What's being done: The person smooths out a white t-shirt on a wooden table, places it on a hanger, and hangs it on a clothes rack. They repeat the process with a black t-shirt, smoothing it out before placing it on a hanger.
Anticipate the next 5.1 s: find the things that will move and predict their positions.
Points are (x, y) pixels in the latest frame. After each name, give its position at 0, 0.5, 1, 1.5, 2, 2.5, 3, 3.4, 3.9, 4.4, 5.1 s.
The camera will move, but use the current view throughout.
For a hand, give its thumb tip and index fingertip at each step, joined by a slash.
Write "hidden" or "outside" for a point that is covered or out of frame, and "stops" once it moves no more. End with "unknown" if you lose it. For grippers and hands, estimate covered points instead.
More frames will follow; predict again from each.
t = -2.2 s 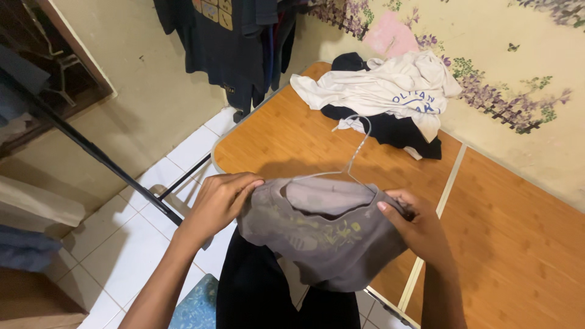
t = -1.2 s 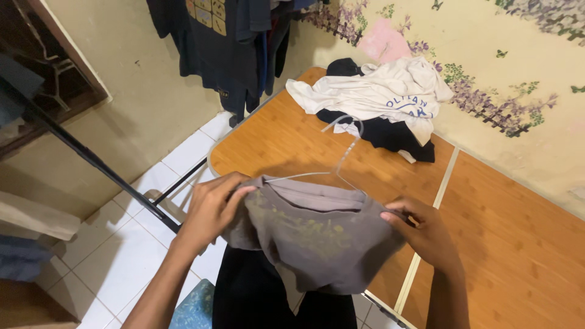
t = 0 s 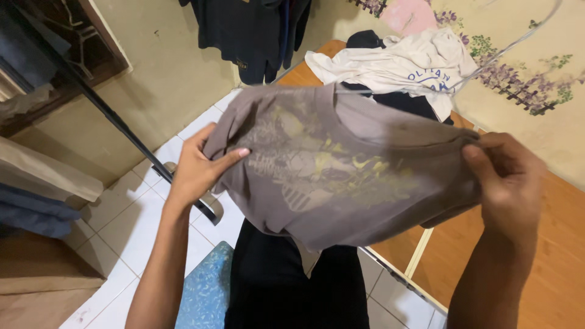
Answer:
gray printed t-shirt: (334, 169) (322, 220) (324, 214) (319, 221) (313, 216) (309, 215) (305, 221) (310, 224) (303, 225) (309, 223) (308, 193)
wire hanger: (448, 93) (400, 161) (382, 157) (342, 179) (340, 174) (338, 175) (326, 178) (333, 182) (331, 180) (334, 173) (395, 126)
left hand: (244, 154)/(238, 135) (231, 197)/(233, 185) (245, 197)/(239, 200) (273, 185)/(268, 176) (263, 178)/(260, 168) (258, 177)/(257, 166) (252, 184)/(248, 172) (261, 193)/(254, 183) (255, 185)/(254, 175) (246, 191)/(240, 183) (233, 160)/(228, 155)
right hand: (468, 149)/(468, 152) (438, 197)/(437, 191) (417, 192)/(415, 191) (384, 202)/(381, 202) (383, 207)/(387, 204) (375, 217)/(380, 212) (379, 218)/(383, 196) (378, 209)/(379, 203) (377, 219)/(377, 210) (401, 218)/(395, 218) (428, 201)/(425, 193)

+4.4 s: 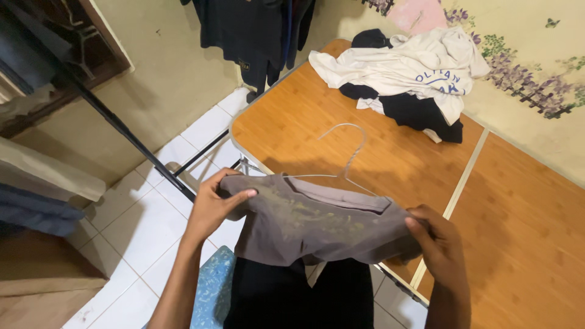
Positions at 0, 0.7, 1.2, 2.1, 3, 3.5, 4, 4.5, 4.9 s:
gray printed t-shirt: (315, 225) (315, 192) (315, 148) outside outside outside outside outside outside
wire hanger: (343, 176) (408, 127) (408, 93) outside outside outside outside stops
left hand: (252, 193)/(246, 185) (238, 161)/(233, 156) (253, 125)/(230, 106) outside outside outside outside outside (291, 11)/(291, 17)
right hand: (412, 222)/(406, 222) (440, 204)/(437, 196) (444, 175)/(438, 168) outside outside outside outside outside outside

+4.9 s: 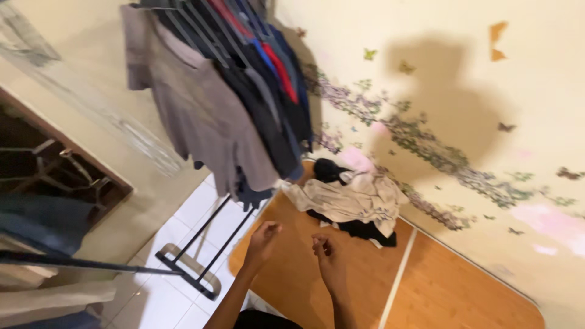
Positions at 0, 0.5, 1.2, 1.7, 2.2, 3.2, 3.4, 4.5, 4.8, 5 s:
white t-shirt with blue print: (352, 198) (352, 198) (352, 198) (368, 212) (362, 232) (327, 312) (327, 320) outside (334, 319) (331, 317)
left hand: (278, 230)/(278, 228) (320, 275)/(319, 273) (357, 290)/(353, 286) (357, 236)/(360, 214) (344, 252)/(346, 243) outside outside (314, 322)/(307, 310) outside outside
right hand: (315, 241)/(313, 239) (375, 295)/(370, 293) (388, 286)/(385, 281) (382, 227)/(396, 213) (361, 258)/(370, 248) outside/(348, 321) outside (370, 318)/(374, 303) (363, 316)/(362, 311) (357, 315)/(349, 303)

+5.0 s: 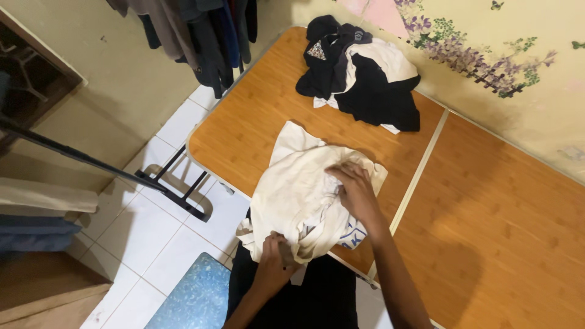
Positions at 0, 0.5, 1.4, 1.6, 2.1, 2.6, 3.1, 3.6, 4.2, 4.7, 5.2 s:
white t-shirt with blue print: (306, 196) (306, 212) (317, 226) (319, 275) (292, 283) (299, 278) (298, 181) (301, 187) (299, 183) (304, 178) (302, 178)
left hand: (298, 262)/(285, 239) (258, 242)/(259, 235) (286, 237)/(287, 223) (276, 255)/(283, 247) (223, 256)/(224, 241) (210, 212)/(218, 199) (280, 178)/(268, 156) (283, 196)/(267, 170) (348, 179)/(348, 159) stops
right hand: (340, 190)/(328, 172) (340, 206)/(345, 197) (336, 218)/(334, 212) (341, 249)/(336, 241) (426, 249)/(412, 253) (402, 195)/(393, 189) (310, 182)/(311, 158) (327, 203)/(339, 178) (386, 176)/(397, 159) (420, 164)/(419, 165) (422, 170)/(436, 165)

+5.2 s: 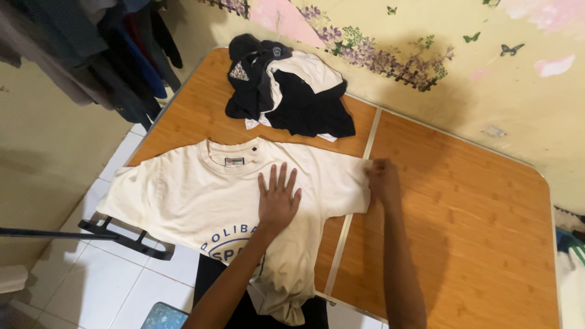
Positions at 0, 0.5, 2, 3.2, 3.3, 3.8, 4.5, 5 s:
left hand: (299, 191)/(293, 170) (286, 194)/(278, 172) (103, 187)/(104, 184) (90, 184)/(81, 174) (100, 185)/(84, 181) (113, 176)/(110, 169) (95, 164)/(87, 163) (222, 204)/(203, 181)
right hand: (367, 168)/(379, 162) (348, 193)/(359, 177) (175, 164)/(162, 149) (172, 165)/(160, 152) (172, 165)/(160, 152) (175, 163)/(162, 152) (174, 163)/(161, 151) (307, 174)/(309, 156)

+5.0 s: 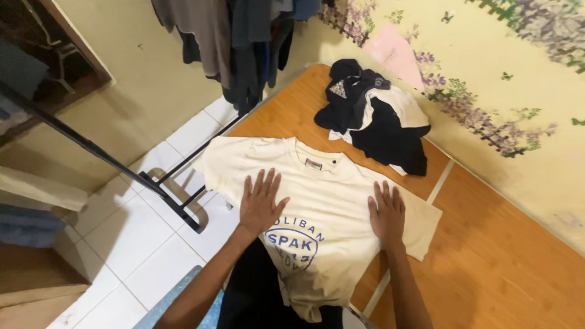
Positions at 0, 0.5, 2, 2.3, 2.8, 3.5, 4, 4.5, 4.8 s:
white t-shirt with blue print: (311, 210) (309, 219) (298, 210) (296, 207) (296, 213) (296, 215) (295, 208) (297, 214) (308, 212)
left hand: (287, 198)/(277, 172) (288, 205)/(276, 182) (336, 256)/(331, 225) (337, 257)/(332, 226) (337, 255)/(333, 225) (338, 254)/(332, 223) (340, 255)/(335, 229) (340, 254)/(334, 226) (277, 178)/(253, 154)
right hand: (369, 198)/(377, 182) (352, 212)/(362, 192) (329, 308)/(336, 301) (330, 318)/(328, 322) (330, 320)/(334, 313) outside (380, 312)/(383, 298) (385, 212)/(393, 195) (397, 198)/(410, 198)

